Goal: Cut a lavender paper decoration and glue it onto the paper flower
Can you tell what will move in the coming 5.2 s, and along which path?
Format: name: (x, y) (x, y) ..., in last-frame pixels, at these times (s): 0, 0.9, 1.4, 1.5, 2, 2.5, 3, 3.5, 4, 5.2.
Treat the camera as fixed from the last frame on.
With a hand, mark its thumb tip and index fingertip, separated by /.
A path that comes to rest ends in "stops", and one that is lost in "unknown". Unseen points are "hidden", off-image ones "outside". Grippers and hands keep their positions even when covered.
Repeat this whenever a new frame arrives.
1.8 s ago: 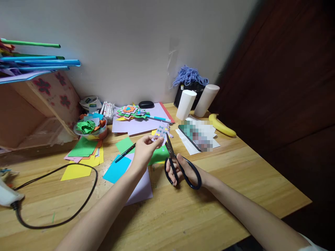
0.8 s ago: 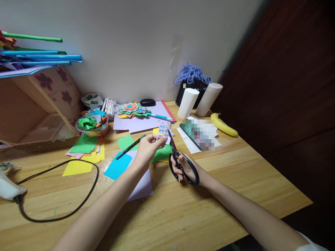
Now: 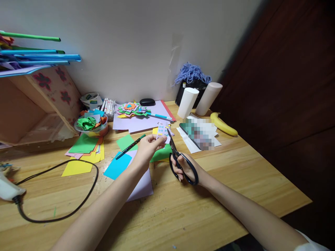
black scissors: (177, 158) (177, 159) (177, 161) (176, 161) (176, 161) (177, 161) (177, 158) (220, 134) (217, 141) hidden
small patterned lavender paper piece: (163, 130) (167, 129) (168, 132) (168, 134) (166, 135) (168, 130) (161, 123) (162, 125) (164, 126) (158, 129)
left hand: (169, 137)/(165, 142) (166, 133)/(162, 138) (165, 130)/(162, 135) (163, 129)/(160, 135) (162, 129)/(159, 135) (165, 131)/(160, 137) (159, 128)/(153, 135) (161, 129)/(153, 136) (163, 130)/(155, 136) (160, 130)/(155, 136)
right hand: (180, 157)/(174, 165) (179, 160)/(174, 167) (180, 163)/(175, 168) (181, 163)/(175, 169) (180, 163)/(176, 170) (186, 160)/(175, 168) (177, 156)/(174, 166) (217, 135)/(212, 133) (213, 141)/(216, 142) unknown

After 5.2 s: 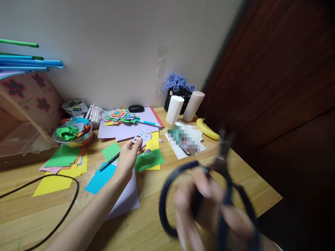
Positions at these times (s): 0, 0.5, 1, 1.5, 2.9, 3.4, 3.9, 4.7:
black scissors: hidden hidden (208, 162) (198, 133) (200, 141) (198, 142) (198, 133) (164, 165)

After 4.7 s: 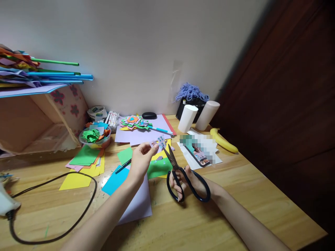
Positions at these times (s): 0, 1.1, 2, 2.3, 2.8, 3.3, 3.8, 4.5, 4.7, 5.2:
black scissors: (180, 174) (179, 177) (178, 176) (178, 176) (178, 177) (177, 179) stops
small patterned lavender paper piece: (161, 143) (169, 150) (170, 150) (170, 150) (172, 153) (171, 157) (169, 155) (164, 157) stops
left hand: (160, 145)/(158, 148) (172, 155)/(165, 158) (171, 154)/(164, 157) (170, 152)/(163, 157) (167, 148)/(162, 152) (166, 148)/(161, 151) (166, 147)/(160, 151) (163, 146)/(158, 150) (162, 144)/(158, 150) (162, 151)/(162, 158)
right hand: (188, 166)/(172, 188) (186, 168)/(171, 186) (186, 173)/(174, 184) (185, 175)/(174, 184) (184, 177)/(173, 185) (188, 178)/(174, 189) (184, 179)/(174, 188) (183, 183)/(174, 192) (184, 182)/(174, 190) (184, 179)/(175, 188)

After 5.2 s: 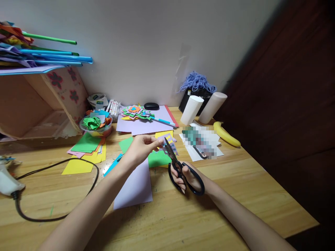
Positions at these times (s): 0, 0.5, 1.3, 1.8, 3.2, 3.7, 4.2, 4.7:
small patterned lavender paper piece: (168, 145) (165, 146) (162, 148) (160, 151) (164, 144) stops
right hand: (187, 168)/(176, 177) (187, 170)/(176, 177) (186, 174)/(177, 180) (189, 175)/(177, 184) (189, 166)/(178, 177) stops

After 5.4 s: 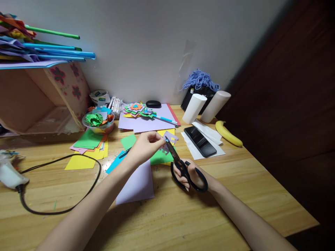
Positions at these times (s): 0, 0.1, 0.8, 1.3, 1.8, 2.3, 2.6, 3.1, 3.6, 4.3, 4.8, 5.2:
black scissors: (182, 167) (182, 167) (183, 167) (182, 166) (183, 169) (185, 169) (184, 170) (184, 170) (184, 170) (183, 169) (185, 171) (190, 161)
small patterned lavender paper piece: (168, 142) (168, 141) (169, 142) (167, 142) (167, 146) (165, 148) (165, 148) (164, 148) (161, 145) (161, 146) (154, 161) (154, 161)
left hand: (167, 142)/(165, 145) (166, 142)/(165, 145) (165, 143)/(163, 146) (164, 141)/(163, 144) (161, 145)/(162, 148) (163, 146)/(161, 151) (161, 148)/(161, 152) (161, 146)/(161, 152) (162, 144)/(160, 150) (162, 146)/(162, 150) (160, 148)/(158, 152) (159, 145)/(159, 146)
right hand: (195, 167)/(179, 175) (195, 167)/(179, 175) (190, 168)/(182, 175) (188, 168)/(181, 174) (199, 168)/(180, 178) (198, 169)/(183, 178) (198, 169)/(183, 179) (197, 170)/(184, 179) (196, 170)/(183, 178) (191, 171)/(184, 178) (195, 175)/(185, 179) (199, 156)/(185, 167)

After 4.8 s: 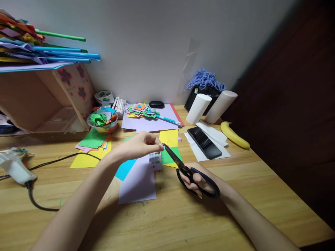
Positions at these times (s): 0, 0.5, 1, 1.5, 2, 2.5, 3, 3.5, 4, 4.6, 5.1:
black scissors: (188, 173) (193, 162) (191, 161) (183, 168) stops
small patterned lavender paper piece: (155, 161) (155, 161) (157, 152) (159, 138) (159, 140) (162, 144) (162, 146) (164, 147) stops
left hand: (163, 148)/(160, 152) (162, 145)/(162, 147) (158, 157)/(154, 145) (159, 139)/(154, 129) (161, 141)/(156, 130) (164, 145)/(160, 133) (167, 147)/(162, 136) (168, 147)/(163, 135) (169, 146)/(162, 136) (168, 144)/(162, 136) (173, 148)/(166, 141)
right hand: (199, 177)/(189, 180) (203, 157)/(189, 168) (201, 156)/(187, 168) (200, 162)/(179, 179) (198, 169)/(180, 182) (196, 169)/(178, 182) (195, 170)/(177, 182) (195, 169)/(179, 180) (189, 173)/(180, 177) stops

